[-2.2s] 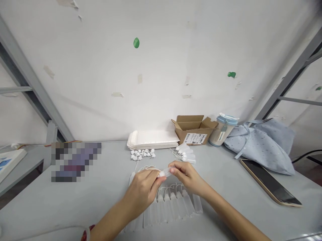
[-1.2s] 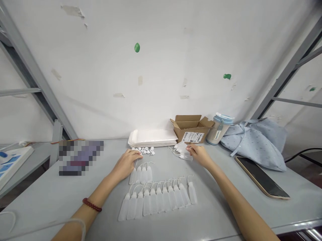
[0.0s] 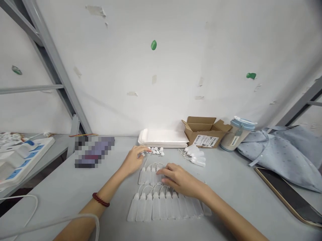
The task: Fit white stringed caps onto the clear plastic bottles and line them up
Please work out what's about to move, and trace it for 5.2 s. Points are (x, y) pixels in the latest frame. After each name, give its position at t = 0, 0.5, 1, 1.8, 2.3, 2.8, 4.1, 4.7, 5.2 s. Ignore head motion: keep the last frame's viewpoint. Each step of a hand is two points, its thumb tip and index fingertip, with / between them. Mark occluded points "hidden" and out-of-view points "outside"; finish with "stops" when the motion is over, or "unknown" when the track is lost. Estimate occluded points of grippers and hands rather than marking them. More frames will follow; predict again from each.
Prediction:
clear plastic bottle with string: (158, 176) (164, 176) (169, 172) (171, 169) (171, 170) (173, 169) (175, 172) (177, 172) (178, 170)
small white cap: (148, 149) (151, 150) (157, 160) (164, 163) (166, 167) (169, 166) (170, 169) (172, 172) (174, 169)
left hand: (142, 156)/(152, 152) (152, 152)/(151, 152) (159, 158)/(157, 159) (165, 160)/(167, 160) (168, 166)/(168, 172) (169, 167)/(172, 169) (171, 170)/(171, 178) (173, 175)/(172, 178) (178, 173)/(174, 188)
right hand: (164, 179)/(157, 175) (164, 178)/(159, 180) (168, 177)/(165, 176) (175, 174)/(174, 175) (175, 171)/(175, 174) (176, 167)/(178, 171) (178, 165)/(179, 170) (179, 164)/(179, 170) (183, 163)/(184, 169)

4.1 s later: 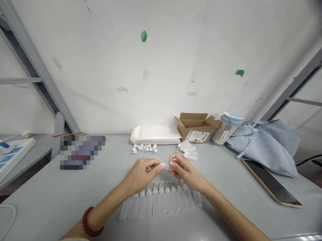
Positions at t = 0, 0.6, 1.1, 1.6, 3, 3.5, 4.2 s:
clear plastic bottle with string: (168, 167) (171, 167) (172, 165) (174, 170) (175, 167) (175, 167) (193, 149)
small white cap: (163, 165) (165, 168) (166, 165) (168, 169) (169, 170) (169, 169) hidden
left hand: (163, 166)/(164, 174) (166, 171)/(165, 174) (170, 168)/(167, 183) (169, 168)/(166, 182) (168, 172)/(168, 179) (169, 169)/(168, 180) (156, 149)/(161, 148)
right hand: (170, 161)/(172, 166) (171, 160)/(172, 165) (175, 158)/(176, 164) (174, 163)/(173, 169) (172, 166)/(175, 173) (172, 165)/(174, 173) (195, 146)/(194, 149)

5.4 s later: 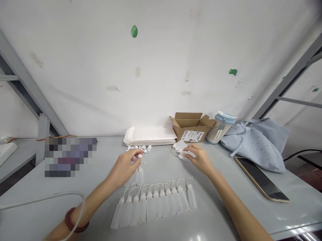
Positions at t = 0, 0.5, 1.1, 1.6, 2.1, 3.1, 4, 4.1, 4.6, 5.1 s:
clear plastic bottle with string: (140, 176) (140, 176) (145, 172) (163, 162) (154, 168) (153, 172) (155, 178) (155, 176) (155, 172) (155, 170)
small white cap: (140, 155) (129, 152) (134, 157) (139, 161) (146, 165) (149, 172) (148, 177) (149, 177) (149, 171) (149, 170)
left hand: (141, 157)/(144, 154) (128, 154)/(133, 153) (133, 159)/(138, 158) (142, 162)/(139, 157) (148, 165)/(149, 164) (151, 171)/(153, 173) (153, 171)/(146, 186) (153, 172)/(147, 183) (150, 163)/(149, 180) (152, 171)/(155, 173)
right hand: (184, 152)/(183, 153) (146, 179)/(140, 179) (146, 173)/(144, 177) (163, 164)/(158, 164) (163, 176)/(154, 178) (159, 173)/(159, 177) (155, 172)/(156, 176) (155, 171)/(157, 174) (156, 168)/(159, 170) (157, 167)/(160, 169)

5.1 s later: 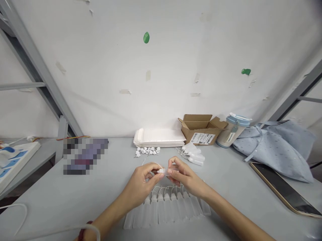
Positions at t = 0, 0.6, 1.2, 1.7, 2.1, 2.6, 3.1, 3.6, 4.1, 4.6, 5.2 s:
clear plastic bottle with string: (167, 172) (167, 169) (169, 172) (167, 172) (168, 174) (183, 157) (184, 160) stops
clear plastic bottle with string: (145, 178) (145, 178) (145, 178) (145, 178) (145, 178) (145, 178) (145, 178) (145, 178) (159, 173) (173, 159) (164, 170)
small white cap: (162, 171) (162, 169) (164, 174) (162, 173) (163, 176) (177, 155) stops
small white cap: hidden hidden hidden hidden hidden (138, 155) (138, 156) (138, 155) (140, 154) (154, 166) (157, 167)
left hand: (163, 173)/(166, 175) (161, 165)/(162, 181) (163, 177)/(163, 183) (164, 171)/(162, 188) (164, 178)/(159, 190) (136, 155)/(139, 154) (136, 156)/(141, 153) (138, 157)/(142, 153) (140, 154)/(142, 153) (156, 165)/(159, 166) (158, 165)/(161, 168)
right hand: (169, 169)/(171, 171) (168, 172)/(166, 168) (170, 162)/(170, 173) (168, 166)/(167, 173) (167, 164)/(172, 175) (182, 157)/(181, 155) (178, 161)/(177, 161) (156, 181)/(147, 177) (168, 171)/(156, 176) (174, 163)/(169, 164) (170, 175)/(168, 175)

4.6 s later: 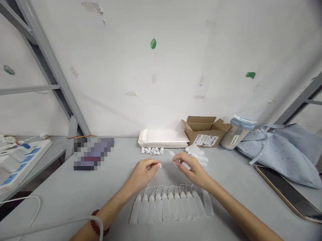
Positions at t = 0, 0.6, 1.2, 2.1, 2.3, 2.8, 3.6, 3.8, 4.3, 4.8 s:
clear plastic bottle with string: (178, 159) (168, 169) (170, 171) (171, 172) (171, 171) (173, 169) (169, 169) (173, 170) (171, 175) (172, 175)
small white cap: (159, 165) (162, 166) (165, 169) (165, 172) (165, 171) (166, 172) (164, 170) (165, 171) (167, 176) (168, 175)
left hand: (161, 164)/(163, 165) (163, 164)/(165, 167) (166, 171)/(168, 168) (168, 173)/(170, 174) (168, 170)/(169, 174) (166, 174)/(169, 172) (167, 172)/(161, 183) (169, 172)/(164, 185) (170, 178)/(162, 190) (169, 177)/(167, 188)
right hand: (179, 163)/(173, 164) (175, 174)/(172, 174) (173, 169)/(174, 173) (174, 163)/(171, 164) (174, 166)/(171, 160) (173, 168)/(172, 170) (172, 167)/(175, 177) (172, 168)/(171, 174) (174, 168)/(174, 180) (174, 169)/(172, 179)

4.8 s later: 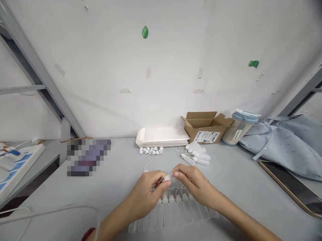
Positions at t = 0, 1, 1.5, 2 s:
left hand: (169, 180)/(166, 192) (169, 172)/(167, 190) (170, 176)/(166, 186) (166, 174)/(164, 187)
right hand: (174, 171)/(172, 182) (176, 170)/(170, 177) (174, 171)/(173, 183) (173, 166)/(182, 182)

